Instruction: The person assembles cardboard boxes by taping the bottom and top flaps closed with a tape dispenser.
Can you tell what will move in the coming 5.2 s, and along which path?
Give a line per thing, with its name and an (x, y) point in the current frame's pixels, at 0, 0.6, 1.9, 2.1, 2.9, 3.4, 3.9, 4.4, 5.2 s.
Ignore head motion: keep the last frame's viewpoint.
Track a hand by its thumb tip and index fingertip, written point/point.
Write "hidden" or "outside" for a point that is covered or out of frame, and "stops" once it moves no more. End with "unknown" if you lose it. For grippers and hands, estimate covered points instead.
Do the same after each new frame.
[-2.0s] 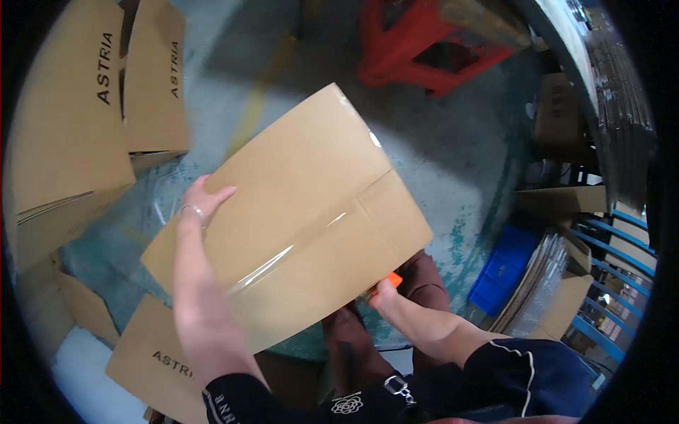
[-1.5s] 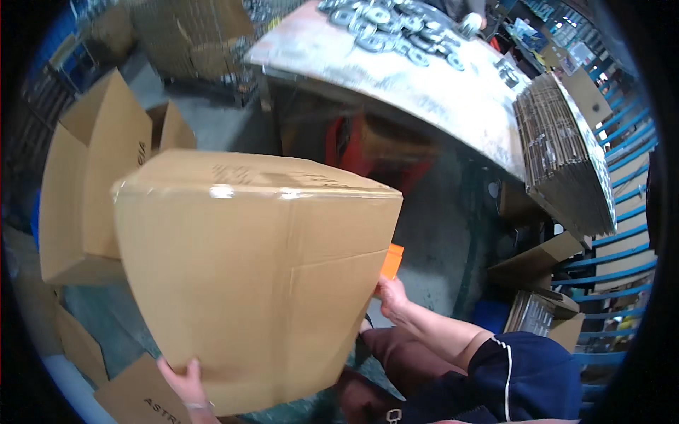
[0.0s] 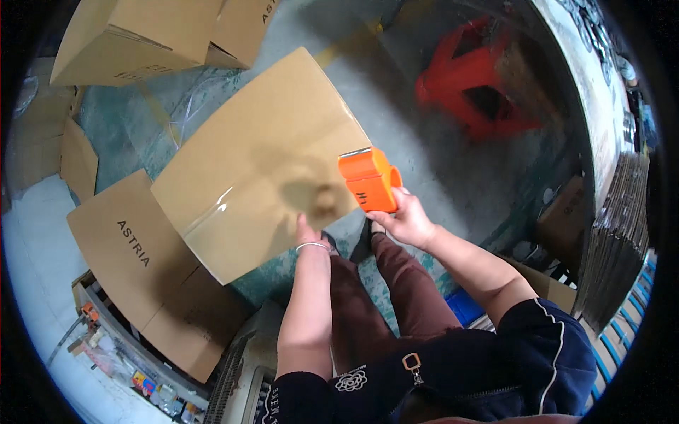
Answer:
large brown cardboard box: (260, 164) (290, 144) (304, 151) (303, 152) (306, 154) (332, 143) (307, 143) (319, 145) (303, 161)
orange tape dispenser: (369, 180) (394, 213) (348, 134) (347, 139) (390, 211) (382, 200) (398, 229) (407, 194) (384, 203)
left hand: (298, 202)/(313, 200) (373, 171)/(380, 179) (291, 40)/(284, 52) (292, 42)/(276, 62) (293, 37)/(277, 30) (381, 193)/(385, 186) (392, 176)/(382, 165) (292, 49)/(274, 50) (275, 64)/(263, 59)
right hand: (370, 216)/(374, 197) (404, 248)/(404, 228) (347, 142)/(361, 153) (350, 149)/(361, 161) (395, 220)/(397, 218) (382, 207)/(385, 212) (396, 230)/(404, 243) (396, 188)/(399, 188) (372, 189)/(367, 191)

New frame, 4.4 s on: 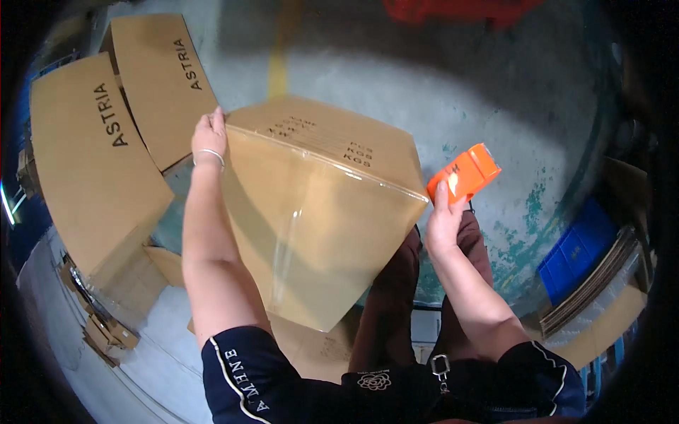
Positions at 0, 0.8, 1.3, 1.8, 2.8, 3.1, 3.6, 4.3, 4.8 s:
large brown cardboard box: (313, 201) (319, 211) (232, 370) (304, 385) (318, 277) (318, 274) (312, 286) outside hidden
orange tape dispenser: (465, 176) (448, 187) (445, 337) (421, 354) hidden hidden hidden hidden hidden
red plastic stool with cardboard-covered seat: (462, 10) (462, 10) (462, 10) (462, 10) outside outside (476, 54) (439, 318) (439, 318)
left hand: (220, 110)/(212, 120) (224, 132)/(214, 133) (187, 423)/(175, 409) outside/(278, 411) (355, 382)/(356, 371) (348, 382)/(353, 374) (348, 382)/(350, 372) outside unknown
right hand: (444, 183)/(451, 173) (423, 181)/(420, 182) (399, 371)/(407, 330) (409, 372)/(408, 348) outside outside (482, 162)/(458, 146) (303, 418)/(320, 386) unknown

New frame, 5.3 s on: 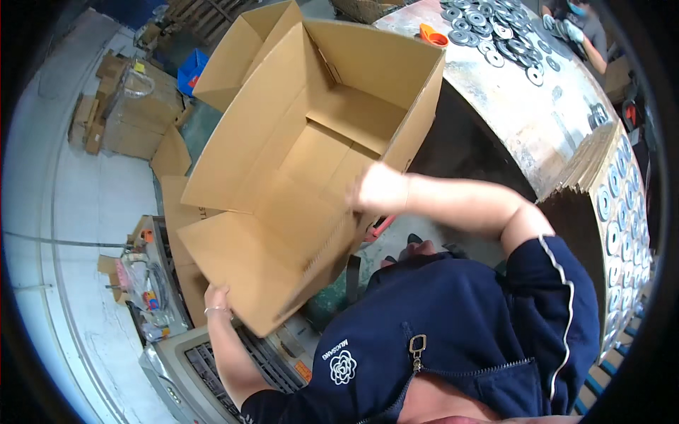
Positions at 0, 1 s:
large brown cardboard box: (313, 170) (326, 191)
left hand: (227, 284)/(223, 274) (250, 283)/(223, 259)
right hand: (364, 208)/(360, 201) (396, 228)/(396, 224)

